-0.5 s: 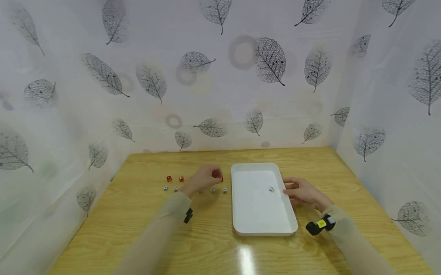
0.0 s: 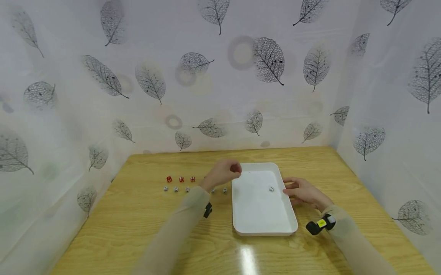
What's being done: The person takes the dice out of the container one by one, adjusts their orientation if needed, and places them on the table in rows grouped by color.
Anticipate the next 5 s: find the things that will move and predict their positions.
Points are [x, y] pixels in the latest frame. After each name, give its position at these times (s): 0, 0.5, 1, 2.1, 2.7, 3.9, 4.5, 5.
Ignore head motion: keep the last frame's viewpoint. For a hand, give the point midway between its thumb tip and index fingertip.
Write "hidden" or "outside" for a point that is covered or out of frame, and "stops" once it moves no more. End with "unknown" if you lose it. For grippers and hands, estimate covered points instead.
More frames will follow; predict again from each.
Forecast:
small silver-white die: [271, 189] [271, 189] [271, 189] [272, 189] [270, 178] [235, 170] [216, 171] [200, 173]
left hand: [241, 175] [259, 178] [266, 187] [272, 192] [269, 181] [236, 173] [217, 173] [200, 175]

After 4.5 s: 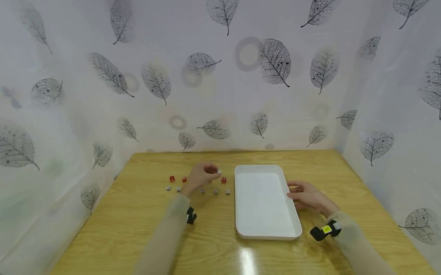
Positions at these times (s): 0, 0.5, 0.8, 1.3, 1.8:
small silver-white die: [219, 172] [203, 173] [194, 174] [174, 177] [163, 184]
left hand: [220, 174] [203, 176] [193, 176] [174, 179] [162, 186]

